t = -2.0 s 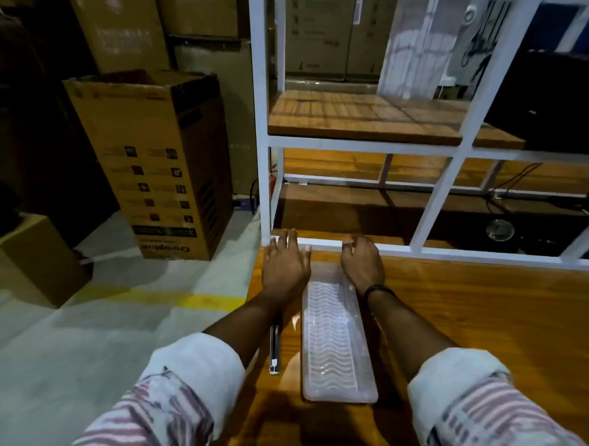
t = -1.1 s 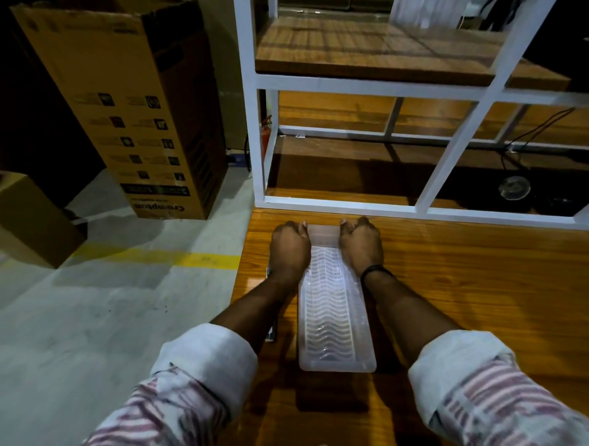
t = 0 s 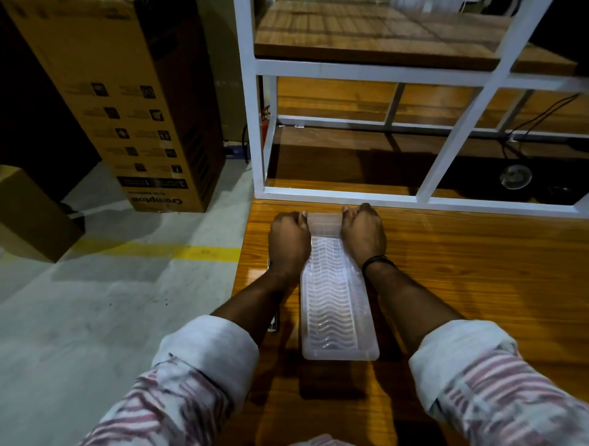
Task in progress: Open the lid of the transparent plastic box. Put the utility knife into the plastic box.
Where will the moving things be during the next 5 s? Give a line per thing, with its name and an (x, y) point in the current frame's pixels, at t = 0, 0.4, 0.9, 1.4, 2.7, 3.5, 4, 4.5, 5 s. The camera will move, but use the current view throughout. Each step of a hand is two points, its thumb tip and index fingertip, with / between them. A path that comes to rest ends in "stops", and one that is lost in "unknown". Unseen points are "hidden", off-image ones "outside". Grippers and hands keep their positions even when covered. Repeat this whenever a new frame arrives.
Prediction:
transparent plastic lid: (335, 283) (334, 284) (330, 283) (332, 286) (388, 282) (390, 291) stops
silver utility knife: (274, 315) (274, 315) (274, 315) (274, 315) (274, 315) (274, 315) (272, 278) (273, 278) (274, 273)
left hand: (302, 209)/(306, 225) (301, 217)/(306, 228) (289, 289)/(304, 289) (295, 283)/(308, 280) (303, 286)/(307, 283) (286, 283)/(266, 276) (279, 289)/(264, 281) (282, 289)/(268, 286) (280, 281)/(270, 278)
right hand: (347, 205)/(356, 212) (343, 211)/(353, 212) (306, 327)/(335, 290) (291, 353)/(329, 286) (409, 306)/(409, 255) (403, 335)/(411, 310) (402, 324)/(402, 302) (392, 325)/(392, 302) (393, 330)/(392, 305)

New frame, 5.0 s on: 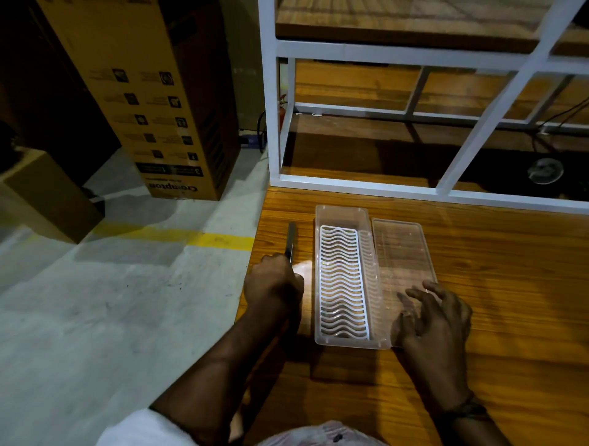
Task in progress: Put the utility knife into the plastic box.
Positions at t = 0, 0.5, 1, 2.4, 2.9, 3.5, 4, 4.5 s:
silver utility knife: (288, 258) (282, 260) (280, 267) (335, 251) (338, 253) stops
left hand: (293, 268)/(283, 265) (282, 254)/(280, 273) (281, 271)/(292, 261) (334, 316)/(332, 242) (338, 309)/(338, 243) (339, 309)/(337, 243) (340, 307)/(337, 244) (334, 265)/(341, 247)
right hand: (406, 322)/(407, 297) (407, 312)/(404, 290) (376, 265)/(373, 245) (339, 228)/(333, 227) (338, 250)/(334, 242) (338, 265)/(336, 240) stops

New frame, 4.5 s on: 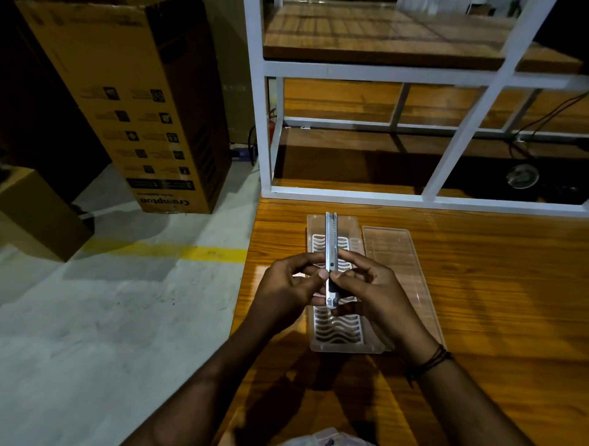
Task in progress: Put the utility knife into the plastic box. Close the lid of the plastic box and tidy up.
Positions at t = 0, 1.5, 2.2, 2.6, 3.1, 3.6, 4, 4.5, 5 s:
transparent plastic lid: (400, 286) (400, 286) (400, 286) (398, 286) (400, 277) (353, 265) (337, 275) stops
silver utility knife: (331, 261) (329, 269) (330, 282) stops
left hand: (326, 272)/(332, 255) (312, 281)/(309, 265) (307, 283)/(308, 268) (311, 284)/(308, 267) (315, 282)/(311, 267) (312, 279)/(308, 250) (305, 287)/(308, 254) (308, 275)/(310, 259) (308, 218)/(306, 210)
right hand: (333, 273)/(331, 249) (324, 287)/(327, 263) (356, 268)/(357, 251) (393, 306)/(435, 294) (404, 291)/(404, 277) (338, 283)/(350, 247) (305, 288)/(336, 251) (318, 287)/(341, 256) (356, 210)/(352, 209)

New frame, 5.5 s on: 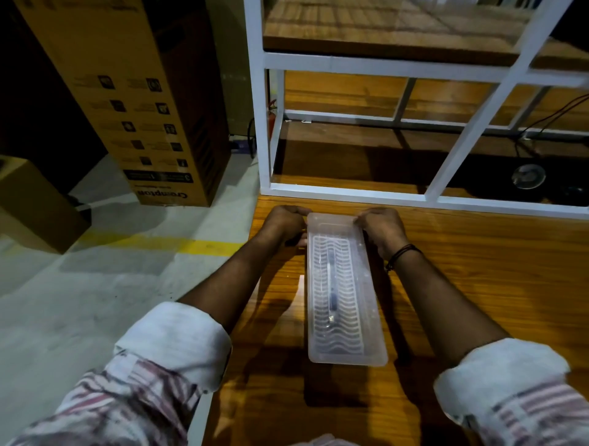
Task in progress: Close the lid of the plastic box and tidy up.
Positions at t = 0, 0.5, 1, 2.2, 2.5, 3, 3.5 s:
left hand: (303, 224)/(311, 215) (304, 222)/(310, 220) (303, 238)/(303, 250) (321, 343)/(306, 350) (316, 340)/(303, 343) (324, 304)/(307, 270) (330, 266)/(322, 234)
right hand: (355, 219)/(353, 216) (351, 223)/(350, 219) (358, 243)/(356, 252) (365, 345)/(371, 350) (368, 353)/(372, 345) (361, 306)/(374, 279) (333, 268)/(341, 240)

